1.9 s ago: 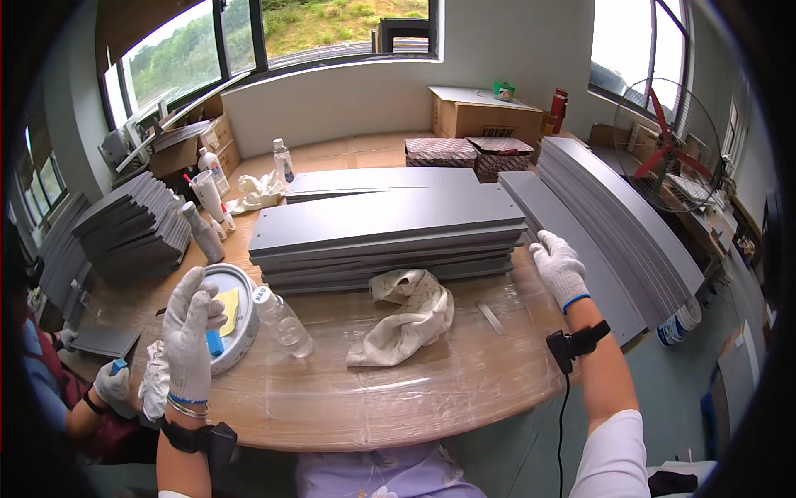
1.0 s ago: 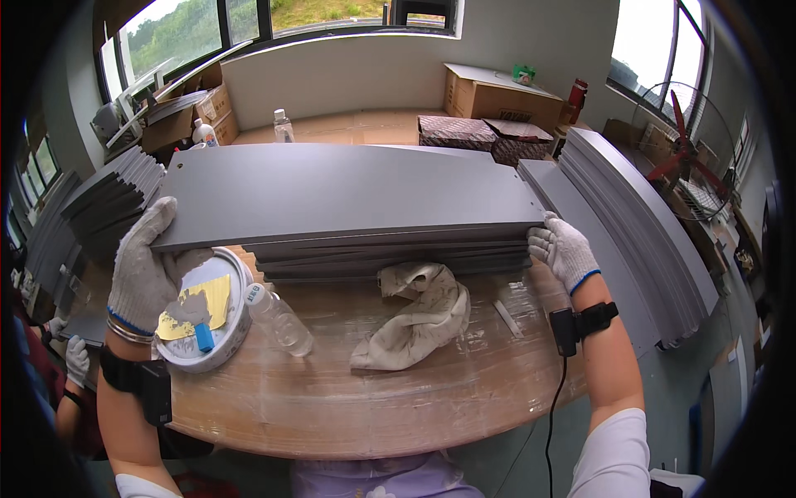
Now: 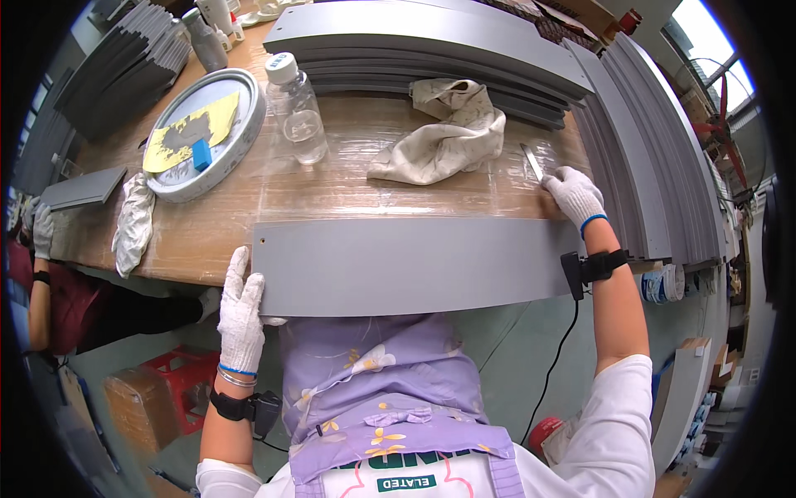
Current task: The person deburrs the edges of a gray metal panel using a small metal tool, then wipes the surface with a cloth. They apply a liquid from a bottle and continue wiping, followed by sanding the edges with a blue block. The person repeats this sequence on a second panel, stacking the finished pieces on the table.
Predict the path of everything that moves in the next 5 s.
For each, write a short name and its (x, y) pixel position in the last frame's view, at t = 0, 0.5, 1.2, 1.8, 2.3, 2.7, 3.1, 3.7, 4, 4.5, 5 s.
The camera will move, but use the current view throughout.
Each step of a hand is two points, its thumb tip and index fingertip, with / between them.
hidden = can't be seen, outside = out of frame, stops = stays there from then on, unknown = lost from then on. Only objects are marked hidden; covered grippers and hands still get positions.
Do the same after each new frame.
long gray panel: (423, 265) (384, 258) (411, 258) (391, 251) (388, 250) (384, 251) (387, 248) (378, 248) (377, 248) (378, 244) (362, 243)
small metal blade: (532, 163) (535, 158) (266, 265) (271, 258) (276, 251) (277, 249) (281, 219) (258, 269) (259, 268) (261, 240) hidden
left hand: (255, 273)/(241, 245) (237, 298)/(232, 282) (270, 322)/(273, 301) (292, 318)/(305, 301) (292, 301)/(317, 303) (292, 300)/(317, 304) (296, 303)/(315, 304) (298, 304)/(315, 301) (298, 304)/(318, 305) (298, 304)/(317, 302) (307, 309)/(315, 301)
right hand: (547, 181)/(559, 179) (545, 175)/(551, 175) (300, 285)/(289, 259) (299, 299)/(274, 269) (333, 287)/(307, 250) (333, 289)/(309, 249) (330, 262)/(305, 226) (318, 288)/(288, 264) (317, 290)/(288, 261) (316, 264)/(291, 233) (304, 313)/(271, 290)

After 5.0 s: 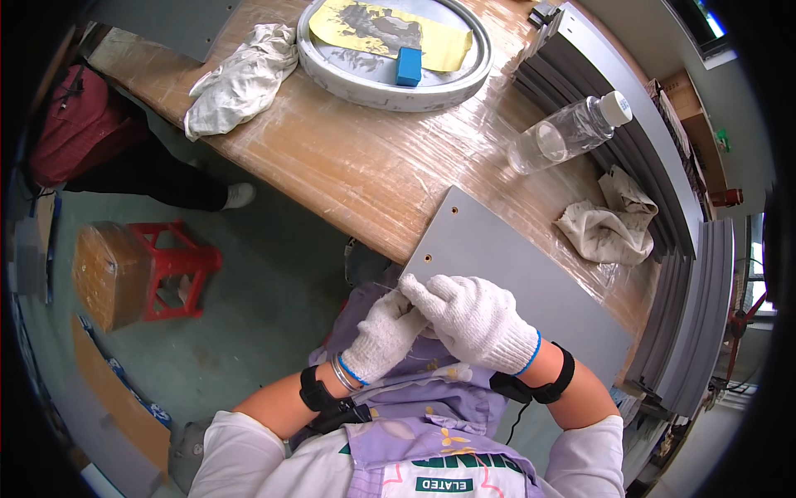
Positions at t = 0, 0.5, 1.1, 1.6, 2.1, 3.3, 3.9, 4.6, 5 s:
long gray panel: (525, 276) (531, 284) (521, 284) (530, 284) (542, 288) (556, 320) (528, 299) stops
small metal blade: hidden hidden (417, 285) (415, 262) (448, 228) (616, 383) (614, 389) (640, 267) (640, 267)
left hand: (430, 304)/(434, 296) (432, 309)/(444, 302) (431, 308)/(444, 301) (415, 302)/(428, 294) (369, 284)/(391, 301) (482, 331)/(532, 302) (330, 246)/(341, 189) (497, 205)/(485, 97) (578, 162)/(561, 92)
right hand: (437, 313)/(415, 272) (460, 298)/(443, 256) (467, 315)/(443, 277) (461, 291)/(439, 253) (475, 271)/(465, 236) (609, 392)/(613, 390) (603, 402)/(608, 396) (659, 269)/(665, 272) (611, 239)/(633, 225)

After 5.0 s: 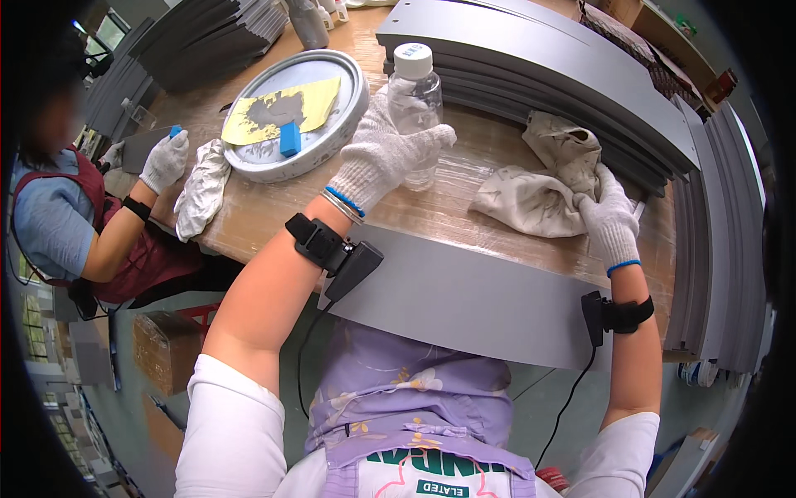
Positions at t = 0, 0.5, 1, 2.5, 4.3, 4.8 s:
long gray panel: (470, 299) (470, 299) (470, 299) (470, 299) (517, 253) (504, 287)
stained beige cloth: (550, 184) (610, 363) (535, 315) (543, 307) (356, 241) (337, 216)
clear bottle with white cap: (415, 115) (273, 299) (284, 306) (303, 269) (388, 123) (388, 123)
left hand: (453, 142)/(417, 84) (285, 324)/(259, 254) (285, 317)/(288, 264) (296, 291)/(297, 224) (483, 342)/(476, 312) (489, 337)/(491, 320)
right hand: (579, 197)/(605, 170) (657, 332)/(653, 321) (535, 329)/(546, 289) (536, 327)/(551, 290) (360, 263)/(355, 247) (350, 265)/(346, 257)

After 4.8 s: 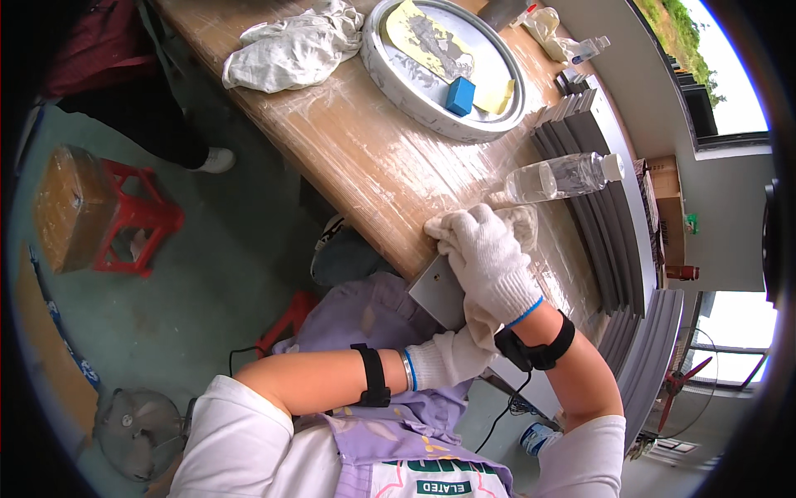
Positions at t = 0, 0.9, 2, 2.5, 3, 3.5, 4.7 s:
long gray panel: (479, 317) (526, 300) (484, 302) (500, 337) (460, 313) (460, 313) (496, 302)
stained beige cloth: (516, 230) (487, 253) (510, 310) (535, 306) (552, 356) (541, 421) (593, 383)
left hand: (483, 360)/(488, 346) (493, 357)/(509, 335) (484, 345)/(501, 329) (468, 284)/(487, 244) (443, 252)/(463, 210) (431, 328)/(481, 295) (437, 237)/(440, 220)
right hand: (442, 257)/(439, 245) (418, 284)/(420, 257) (523, 290)/(516, 275) (483, 298)/(494, 285) (517, 339)/(528, 337) (535, 421)/(541, 422) (612, 378)/(611, 368)

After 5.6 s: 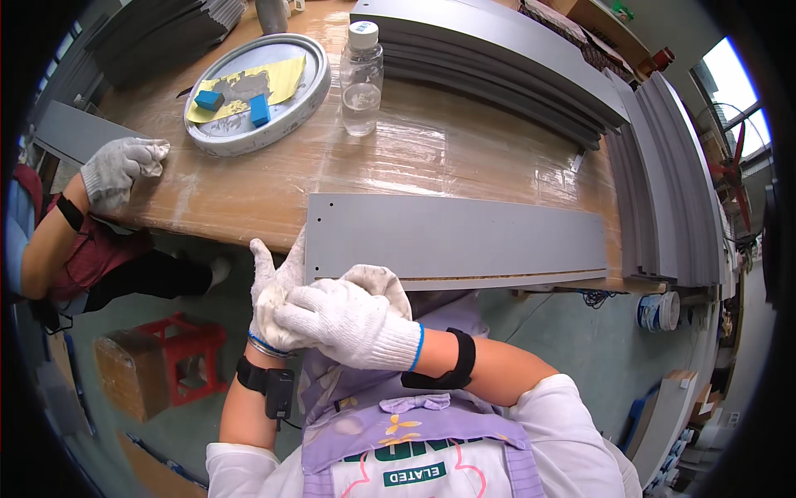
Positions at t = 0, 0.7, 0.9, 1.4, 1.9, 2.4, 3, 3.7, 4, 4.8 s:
long gray panel: (463, 240) (456, 255) (448, 254) (467, 247) (441, 248) (441, 261) (440, 262) (448, 245) stops
stained beige cloth: (371, 286) (579, 145) (572, 188) (397, 249) (567, 273) (553, 229) (550, 228) (557, 229) (565, 334) (532, 366)
left hand: (254, 240)/(324, 224) (275, 247)/(297, 229) (260, 257)/(285, 246) (260, 258)/(299, 255) (322, 243)/(310, 226) (429, 223)/(423, 217) (431, 235)/(425, 230) (281, 301)/(262, 256) (322, 318)/(305, 273) (444, 315)/(471, 270)
right hand: (330, 344)/(295, 308) (607, 127)/(614, 108) (603, 188)/(596, 144) (338, 297)/(317, 267) (574, 239)/(576, 214) (549, 245)/(556, 218) (551, 245)/(557, 216) (561, 247)/(564, 219) (578, 302)/(569, 305) (534, 346)/(526, 315)

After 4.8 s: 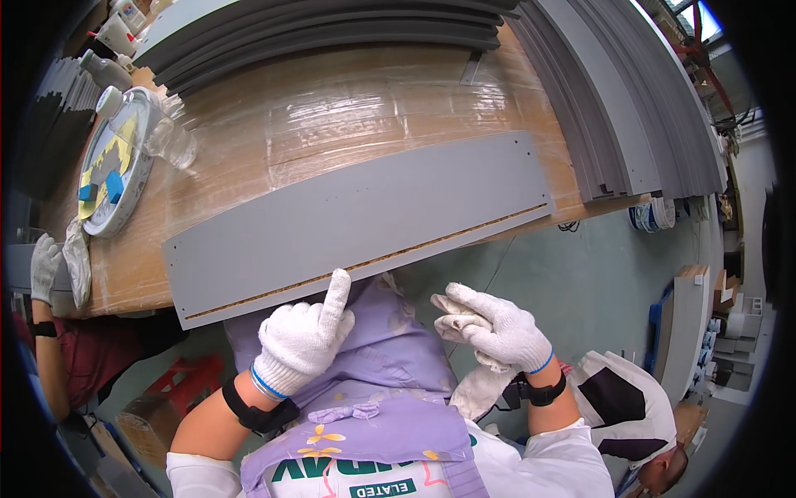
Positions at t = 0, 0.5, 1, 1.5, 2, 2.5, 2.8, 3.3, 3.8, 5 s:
stained beige cloth: (473, 355) (487, 359) (469, 219) (559, 262) (513, 256) (486, 260) (507, 265) (455, 216) (451, 217) (473, 224)
clear bottle with white cap: (154, 132) (154, 132) (154, 132) (154, 132) (154, 132) (162, 114) (124, 213) (171, 307) (164, 250) (202, 310)
left hand: (340, 319)/(340, 266) (475, 281)/(481, 226) (332, 286)/(322, 227) (238, 309)/(216, 259) (246, 284)/(227, 237) (180, 114)/(144, 88) (154, 229)/(115, 183) (183, 331)/(154, 273) (168, 279)/(145, 224) (204, 315)/(197, 265)
right hand: (469, 331)/(457, 290) (483, 328)/(468, 297) (400, 249)/(385, 204) (577, 228)/(586, 211) (534, 215)/(526, 193) (500, 214)/(479, 184) (532, 213)/(521, 182) (461, 168)/(447, 135) (460, 171)/(445, 134) (482, 175)/(476, 144)

